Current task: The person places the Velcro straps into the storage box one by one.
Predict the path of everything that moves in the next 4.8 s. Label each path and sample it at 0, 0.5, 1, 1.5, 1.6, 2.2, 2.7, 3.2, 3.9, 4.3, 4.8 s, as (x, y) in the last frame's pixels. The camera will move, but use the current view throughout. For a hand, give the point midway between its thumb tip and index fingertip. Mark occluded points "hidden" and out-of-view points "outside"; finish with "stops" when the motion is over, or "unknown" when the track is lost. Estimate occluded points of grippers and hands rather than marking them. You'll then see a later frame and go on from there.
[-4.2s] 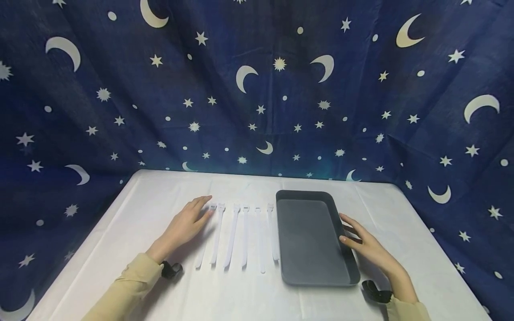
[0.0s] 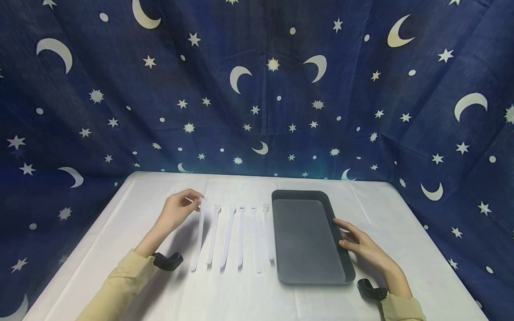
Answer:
white Velcro strap: (200, 235) (200, 236) (199, 237) (198, 236) (199, 234) (215, 228) (239, 226) (265, 223) (297, 227) (309, 226) (314, 226)
left hand: (201, 200) (200, 202) (199, 204) (198, 200) (199, 199) (218, 194) (243, 190) (272, 188) (309, 190) (320, 190) (320, 190)

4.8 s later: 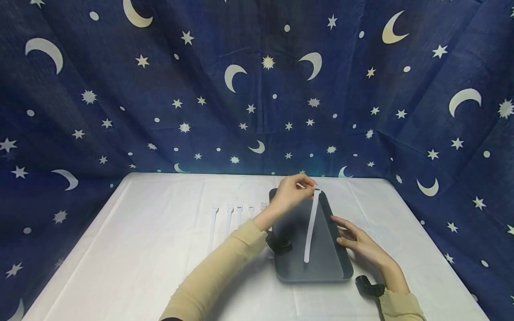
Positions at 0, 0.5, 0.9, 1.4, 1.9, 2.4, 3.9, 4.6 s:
white Velcro strap: (311, 225) (318, 227) (321, 228) (322, 232) stops
left hand: (317, 188) (318, 192) (318, 196) (317, 199) (318, 203) (318, 205) (317, 206) (312, 204)

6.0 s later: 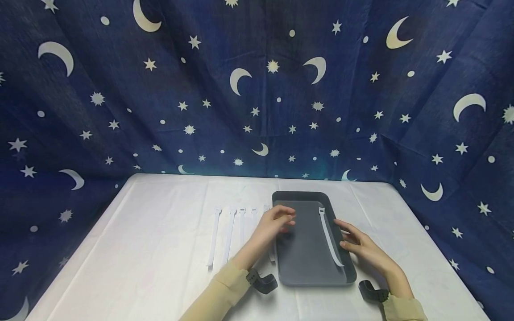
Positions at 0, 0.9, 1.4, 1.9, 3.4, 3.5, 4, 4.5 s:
left hand: (295, 215) (273, 211) (258, 205) (245, 199) (211, 199) (210, 200) (210, 203) (213, 205)

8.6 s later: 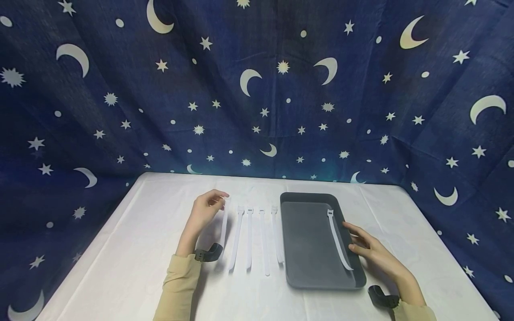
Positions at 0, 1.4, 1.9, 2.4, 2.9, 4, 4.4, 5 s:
white Velcro strap: (223, 233) (235, 233) (252, 242) (266, 251) (281, 257) (319, 241) (325, 237) (327, 234)
left hand: (226, 200) (238, 196) (257, 204) (275, 212) (288, 217) (322, 203) (325, 202) (326, 201)

